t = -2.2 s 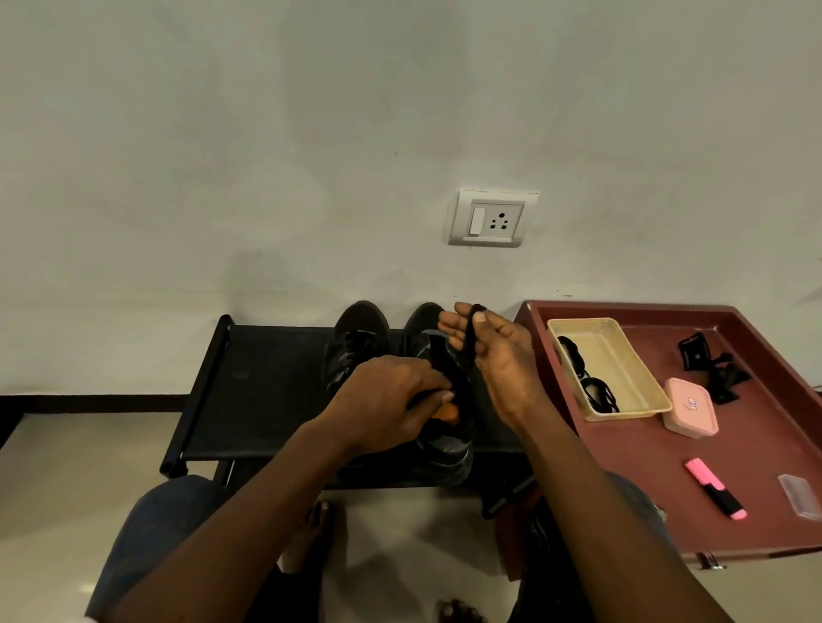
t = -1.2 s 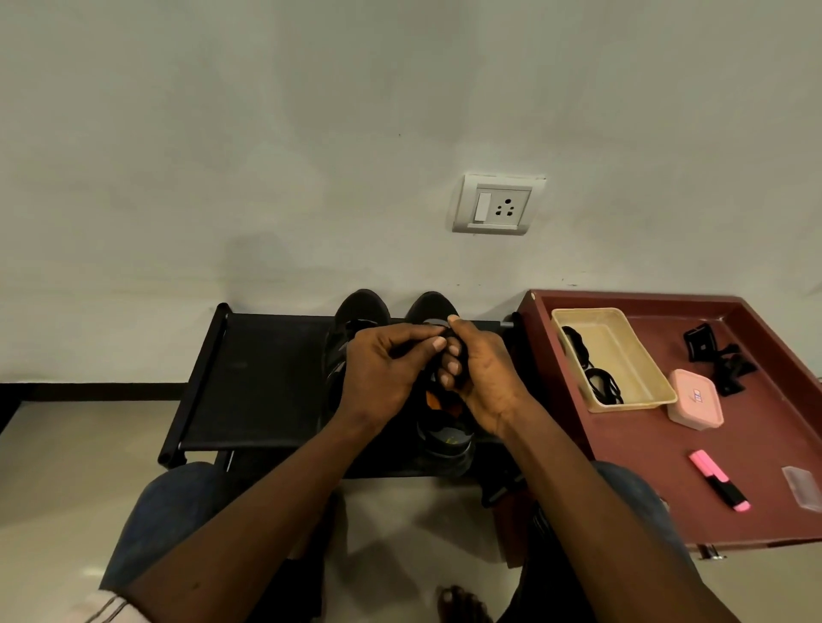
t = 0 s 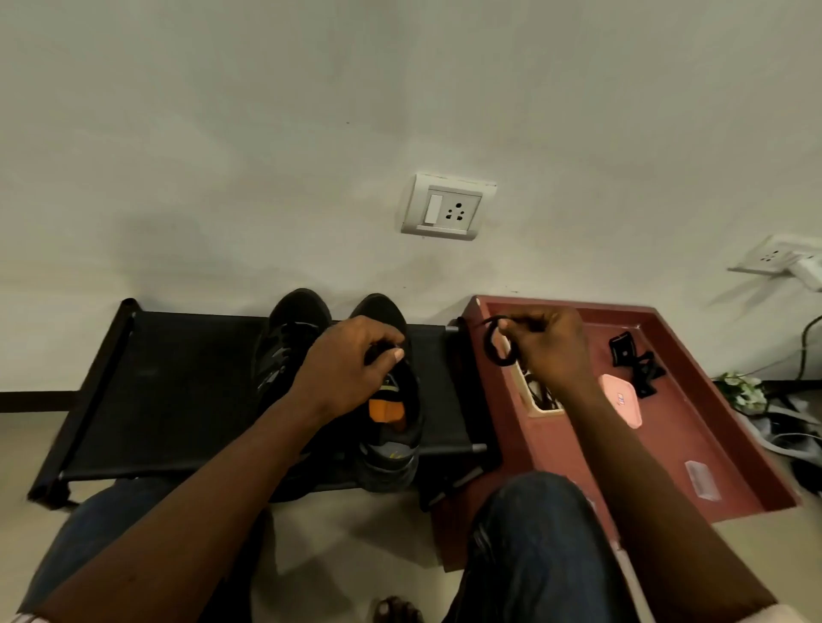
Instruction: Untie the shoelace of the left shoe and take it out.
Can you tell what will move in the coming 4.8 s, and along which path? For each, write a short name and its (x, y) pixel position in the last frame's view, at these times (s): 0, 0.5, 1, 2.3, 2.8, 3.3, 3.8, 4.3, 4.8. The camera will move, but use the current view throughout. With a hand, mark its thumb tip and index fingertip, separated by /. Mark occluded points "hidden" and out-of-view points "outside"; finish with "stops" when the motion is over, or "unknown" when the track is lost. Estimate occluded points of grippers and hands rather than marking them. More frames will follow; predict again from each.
black shoelace: (497, 342) (556, 348) stops
black shoelace: (280, 353) (280, 353) (280, 353) (303, 359) (339, 306) (400, 290) (408, 283) (297, 335) (249, 291)
left hand: (397, 350)/(402, 335) (405, 355)/(410, 345) (398, 356)/(407, 341) (294, 370)/(292, 346) (288, 367)/(288, 350) (288, 366)/(289, 347) (293, 360)/(294, 344) (283, 334)/(294, 345) (192, 286)/(192, 287)
right hand: (504, 322)/(501, 314) (556, 334)/(556, 330) (551, 331)/(555, 323) (314, 368)/(314, 348) (370, 275)/(380, 264) (431, 270)/(443, 263) (388, 296)/(394, 279) (291, 375)/(297, 325) (335, 313)/(335, 308)

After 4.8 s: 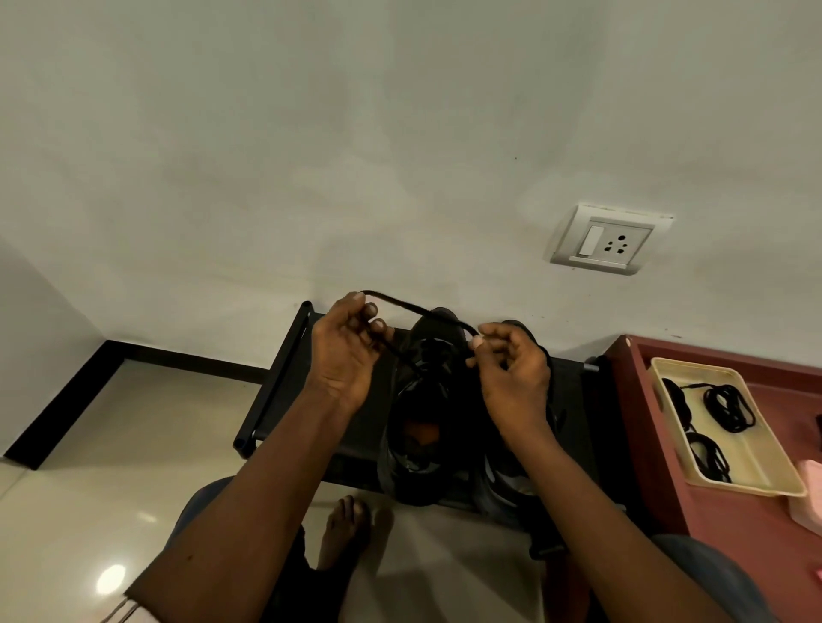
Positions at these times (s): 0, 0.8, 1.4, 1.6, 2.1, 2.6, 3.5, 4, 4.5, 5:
black shoelace: (405, 307) (431, 365) (432, 378) (433, 371) (436, 372) (438, 365) (438, 365) (431, 364) (430, 369) (424, 376)
left hand: (365, 299)/(366, 300) (419, 376)/(426, 355) (427, 395)/(416, 376) (416, 393)/(415, 370) (433, 379)/(432, 364) (429, 366)/(438, 358) (315, 307)/(303, 294) (389, 369)/(367, 354) (407, 391)/(408, 357) (416, 390)/(411, 363)
right hand: (478, 337)/(478, 332) (446, 374)/(442, 353) (435, 396)/(443, 352) (446, 398)/(448, 351) (444, 381)/(440, 360) (450, 372)/(444, 364) (580, 327)/(591, 312) (495, 357)/(518, 334) (452, 399)/(455, 360) (428, 380)/(434, 363)

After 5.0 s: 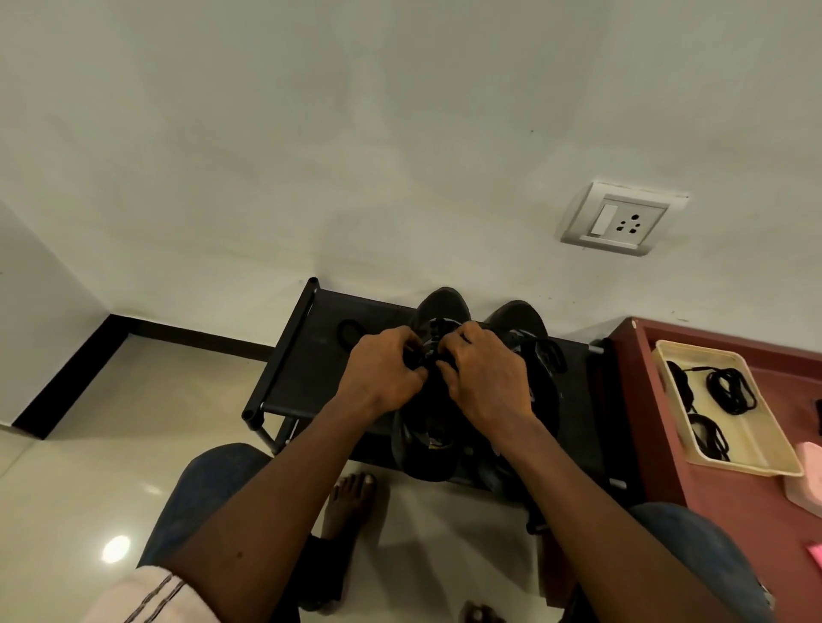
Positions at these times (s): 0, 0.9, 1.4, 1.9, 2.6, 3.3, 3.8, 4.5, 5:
black shoelace: (432, 352) (436, 349) (477, 338) (435, 346) (499, 329) (444, 347) (488, 334) (438, 332) (456, 347)
left hand: (424, 365)/(419, 339) (424, 367)/(412, 343) (422, 373)/(414, 347) (424, 368)/(417, 349) (421, 374)/(407, 337) (426, 369)/(411, 340) (429, 372)/(417, 339) (423, 324)/(422, 319) (450, 358)/(457, 345)
right hand: (435, 355)/(442, 339) (438, 354)/(442, 346) (530, 316)/(522, 318) (436, 361)/(434, 344) (566, 309)/(562, 305) (453, 346)/(457, 352) (532, 325)/(535, 319) (462, 367)/(467, 345) (462, 363)/(467, 346)

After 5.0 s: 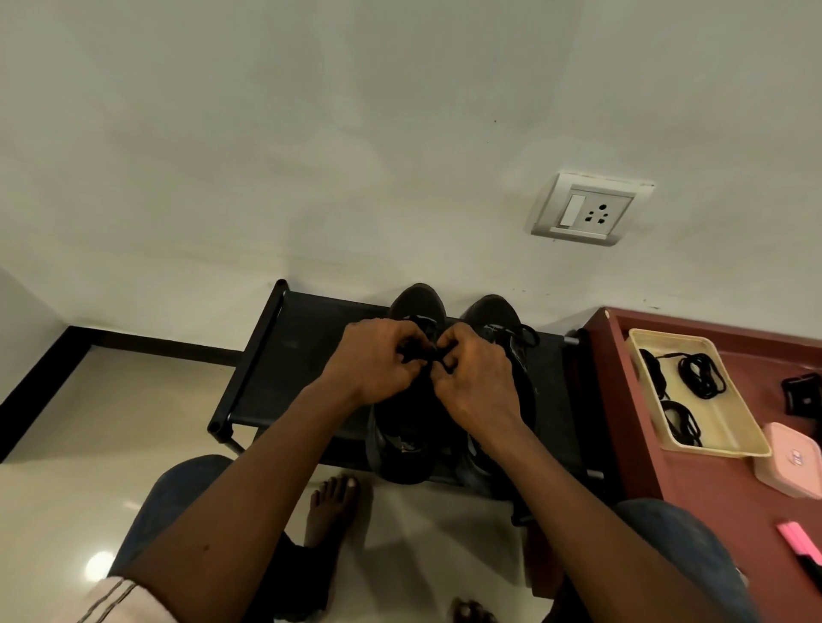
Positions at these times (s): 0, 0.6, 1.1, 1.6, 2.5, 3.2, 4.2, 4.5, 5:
black shoelace: (428, 347) (375, 312) (424, 349) (410, 327) (427, 340) (360, 303) (420, 339) (417, 336) (426, 337)
left hand: (422, 358)/(429, 344) (345, 286)/(349, 286) (422, 365)/(419, 360) (400, 309)/(401, 315) (424, 350)/(422, 349) (359, 259)/(363, 275) (406, 362)/(408, 330) (407, 358)/(404, 340) (407, 364)/(400, 335)
right hand: (435, 363)/(439, 345) (436, 361)/(440, 342) (432, 361)/(436, 346) (430, 362)/(431, 352) (432, 361)/(434, 351) (430, 365)/(434, 355) (432, 356)/(432, 329) (421, 345)/(423, 332) (444, 333)/(445, 335)

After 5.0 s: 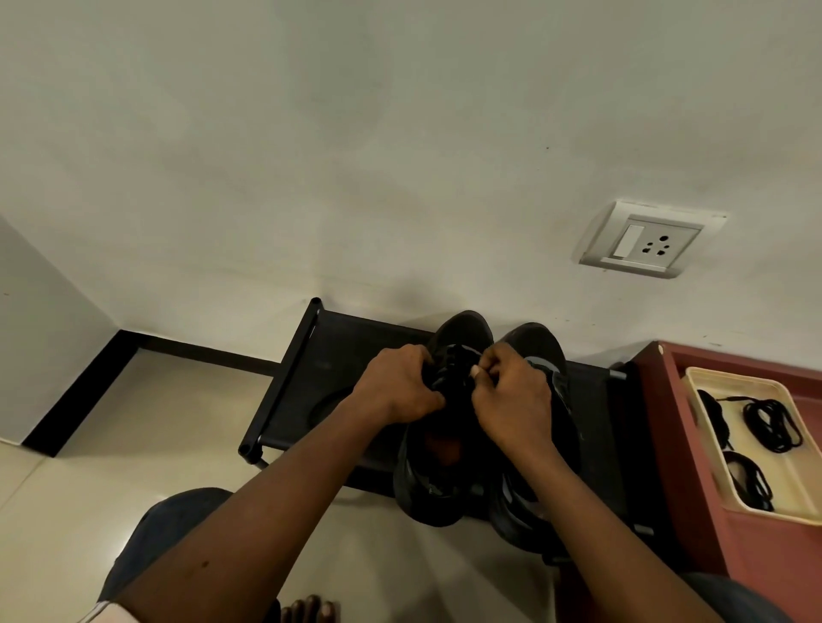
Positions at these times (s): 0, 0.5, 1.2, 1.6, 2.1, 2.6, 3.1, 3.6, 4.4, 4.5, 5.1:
black shoelace: (462, 370) (453, 369) (480, 363) (451, 371) (455, 372) (484, 365) (449, 370) (453, 373) (454, 370) (451, 374) (476, 365)
right hand: (482, 367)/(483, 370) (452, 383)/(449, 365) (528, 337)/(517, 354) (452, 379)/(452, 353) (463, 369)/(468, 376) (541, 334)/(535, 336) (455, 394)/(450, 351) (461, 371)/(461, 363) (469, 378)/(465, 351) (453, 388)/(459, 370) (509, 355)/(504, 362)

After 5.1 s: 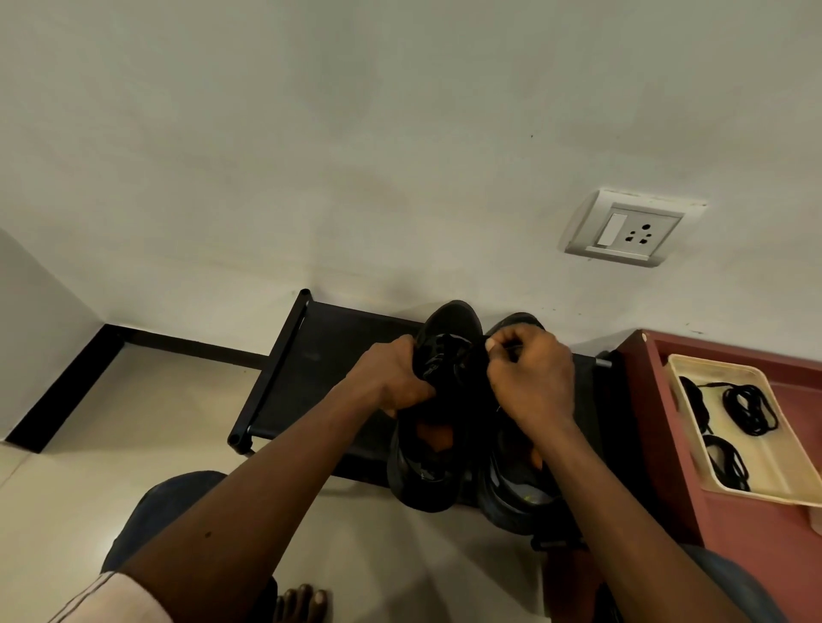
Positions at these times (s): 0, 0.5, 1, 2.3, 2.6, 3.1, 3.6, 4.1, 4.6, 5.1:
black shoelace: (462, 352) (438, 354) (445, 361) (461, 357) (443, 354) (465, 357) (442, 353) (461, 363) (431, 345) (462, 360)
left hand: (428, 391)/(420, 352) (430, 386)/(420, 353) (430, 387)/(420, 349) (452, 368)/(450, 362) (433, 343)/(431, 349) (453, 371)/(458, 352) (424, 338)/(422, 334) (454, 370)/(457, 362) (418, 311)/(418, 314) (458, 379)/(455, 359)
right hand: (495, 342)/(490, 349) (448, 362)/(447, 334) (453, 361)/(454, 368) (466, 383)/(474, 382) (461, 385)/(470, 380) (473, 383)/(474, 386) (473, 384)/(478, 391) (469, 386)/(471, 385) (468, 386)/(476, 386) (463, 381)/(477, 383)

